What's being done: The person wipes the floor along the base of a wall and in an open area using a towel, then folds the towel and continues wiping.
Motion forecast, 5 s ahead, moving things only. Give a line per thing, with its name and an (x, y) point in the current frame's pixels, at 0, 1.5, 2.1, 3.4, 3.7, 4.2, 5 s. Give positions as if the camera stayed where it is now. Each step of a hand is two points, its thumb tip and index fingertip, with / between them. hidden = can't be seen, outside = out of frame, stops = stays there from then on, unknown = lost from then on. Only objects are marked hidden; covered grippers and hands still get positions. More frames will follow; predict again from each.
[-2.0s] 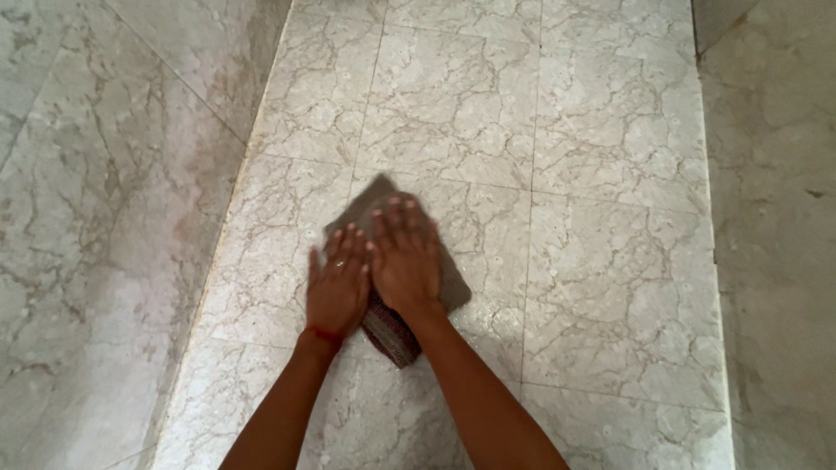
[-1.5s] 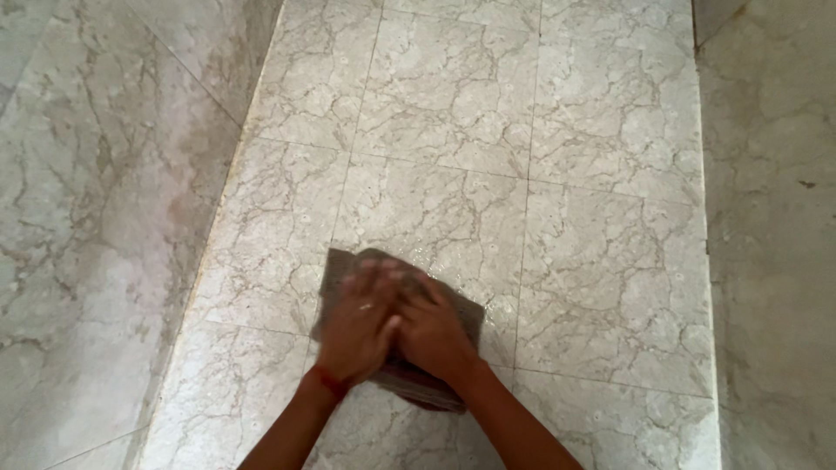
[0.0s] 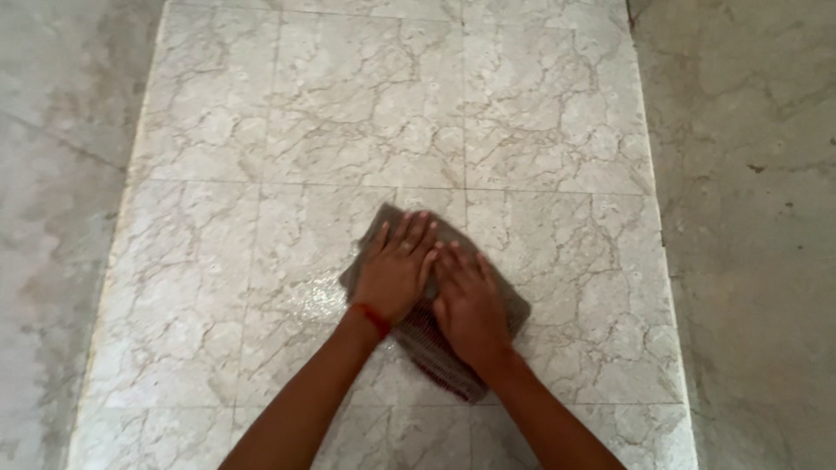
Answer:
brown towel with red and dark stripe: (435, 300) (591, 294) (619, 365) (573, 318) (575, 351) (480, 351) (511, 326)
left hand: (436, 256)/(437, 223) (623, 271)/(625, 235) (623, 344)/(645, 315) (588, 307)/(583, 261) (584, 350)/(570, 295) (471, 331)/(452, 292) (485, 307)/(474, 270)
right hand: (440, 297)/(438, 256) (612, 292)/(623, 263) (625, 366)/(652, 335) (591, 300)/(587, 269) (589, 344)/(592, 308) (473, 329)/(467, 292) (496, 314)/(491, 273)

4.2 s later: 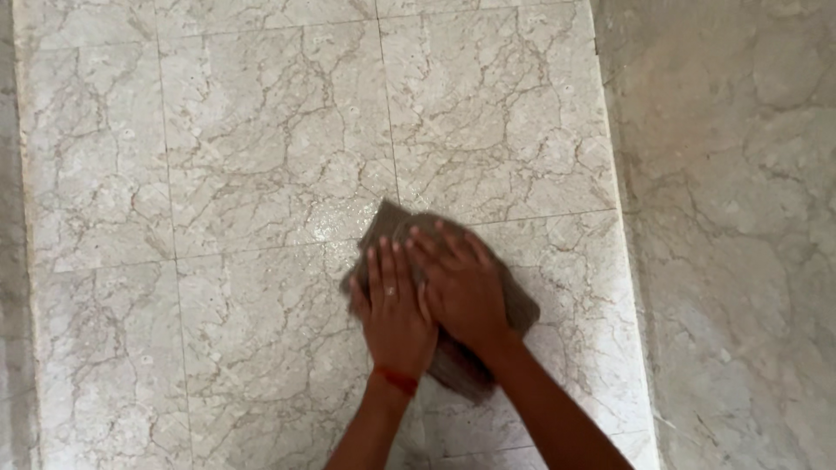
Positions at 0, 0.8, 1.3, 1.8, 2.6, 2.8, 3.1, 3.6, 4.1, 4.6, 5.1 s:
brown towel with red and dark stripe: (439, 299) (469, 269) (544, 244) (566, 249) (566, 273) (571, 265) (577, 320) (566, 361) (571, 269) (586, 361) (587, 320)
left hand: (425, 282)/(400, 244) (439, 253)/(423, 216) (548, 203)/(547, 180) (571, 210)/(579, 176) (580, 227)/(595, 203) (585, 226)/(603, 195) (587, 282)/(606, 252) (562, 304)/(580, 271) (564, 218)/(568, 181) (594, 322)/(608, 290) (606, 293)/(595, 250)
right hand: (427, 280)/(417, 241) (448, 261)/(437, 218) (554, 206)/(557, 189) (575, 209)/(594, 177) (571, 238)/(607, 215) (574, 228)/(609, 209) (586, 290)/(617, 269) (562, 308)/(598, 280) (567, 218)/(595, 192) (590, 322)/(612, 291) (584, 281)/(606, 241)

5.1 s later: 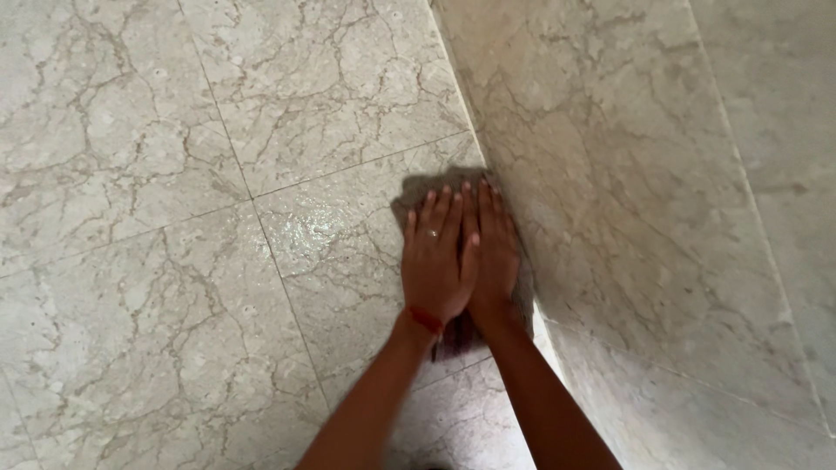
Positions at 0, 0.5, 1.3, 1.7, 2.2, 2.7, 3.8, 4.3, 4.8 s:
brown towel with red and dark stripe: (466, 262) (477, 280) (362, 292) (419, 320) (383, 253) (386, 305) (345, 274) (372, 363) (290, 250)
left hand: (471, 234)/(456, 195) (486, 265)/(460, 221) (344, 288)/(308, 259) (424, 284)/(410, 245) (374, 212)/(372, 175) (364, 277)/(371, 239) (308, 255)/(288, 214) (345, 338)/(318, 305) (258, 212)/(231, 183)
right hand: (461, 227)/(470, 183) (477, 250)/(477, 210) (332, 287)/(324, 232) (405, 338)/(433, 281) (369, 255)/(380, 205) (367, 320)/(375, 262) (327, 294)/(306, 241) (334, 386)/(324, 333) (253, 254)/(246, 207)

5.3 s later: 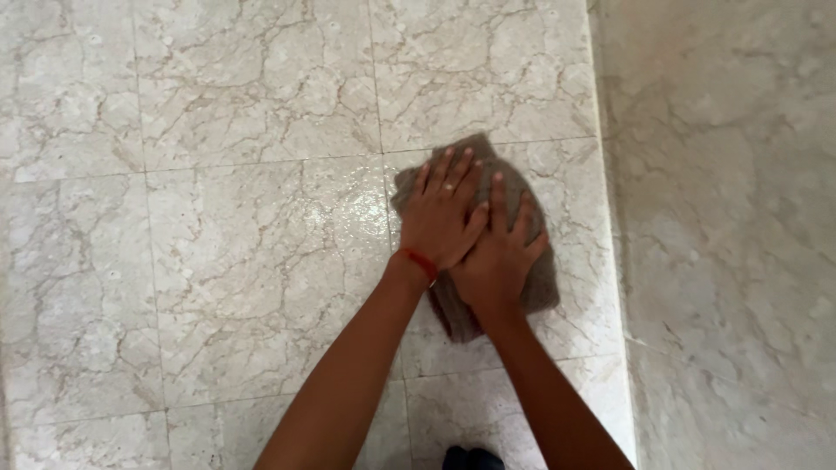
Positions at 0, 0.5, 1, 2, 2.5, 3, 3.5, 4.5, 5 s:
brown towel with red and dark stripe: (478, 238) (395, 286) (489, 310) (483, 326) (450, 328) (492, 241) (428, 290) (472, 289) (498, 195)
left hand: (481, 203)/(473, 160) (375, 262)/(343, 229) (498, 290)/(484, 246) (480, 302)/(452, 260) (435, 289)/(411, 251) (496, 221)/(491, 177) (406, 276)/(383, 232) (459, 298)/(441, 254) (494, 194)/(480, 153)
right hand: (441, 230)/(475, 185) (369, 299)/(362, 258) (463, 339)/(469, 285) (455, 354)/(459, 295) (402, 346)/(416, 283) (453, 240)/(488, 189) (390, 301)/(397, 245) (458, 279)/(453, 237) (501, 172)/(499, 135)

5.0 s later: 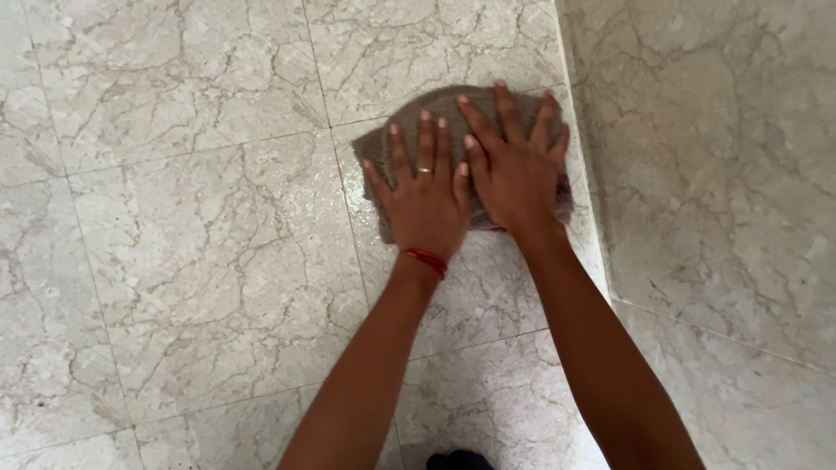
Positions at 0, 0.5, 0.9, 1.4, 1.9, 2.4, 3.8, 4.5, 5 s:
brown towel with red and dark stripe: (466, 166) (476, 288) (421, 252) (476, 251) (389, 273) (480, 198) (492, 244) (388, 305) (283, 266)
left hand: (462, 166)/(443, 122) (464, 295)/(447, 251) (395, 242)/(394, 194) (479, 236)/(477, 193) (349, 238)/(329, 197) (488, 208)/(479, 167) (485, 254)/(454, 211) (402, 350)/(406, 273) (282, 274)/(252, 206)
right hand: (466, 142)/(461, 100) (469, 287)/(486, 237) (423, 228)/(434, 170) (504, 242)/(548, 198) (372, 275)/(352, 225) (479, 202)/(507, 151) (479, 235)/(491, 185) (358, 336)/(354, 277) (256, 297)/(232, 231)

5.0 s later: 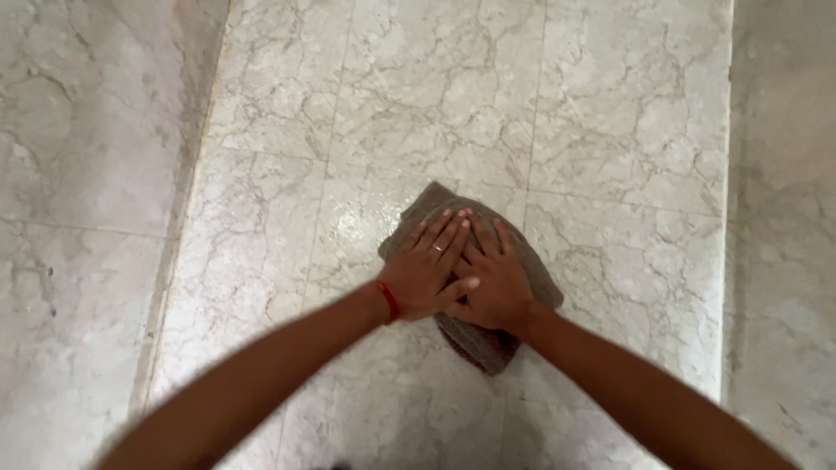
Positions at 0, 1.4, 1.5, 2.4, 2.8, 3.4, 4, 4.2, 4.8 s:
brown towel with red and dark stripe: (472, 277) (428, 255) (428, 269) (457, 259) (475, 221) (453, 249) (438, 207) (465, 218) (364, 233)
left hand: (475, 282)/(466, 221) (454, 243)/(425, 187) (458, 258)/(428, 200) (438, 286)/(427, 234) (423, 266)/(411, 219) (419, 254)/(403, 205) (441, 205)/(435, 164) (470, 219)/(463, 172) (334, 211)/(330, 168)
right hand: (437, 295)/(438, 236) (399, 231)/(420, 194) (404, 244)/(421, 210) (429, 245)/(444, 204) (441, 197)/(465, 150) (422, 231)/(430, 185) (412, 186)/(435, 146) (447, 184)/(480, 152) (333, 226)/(338, 175)

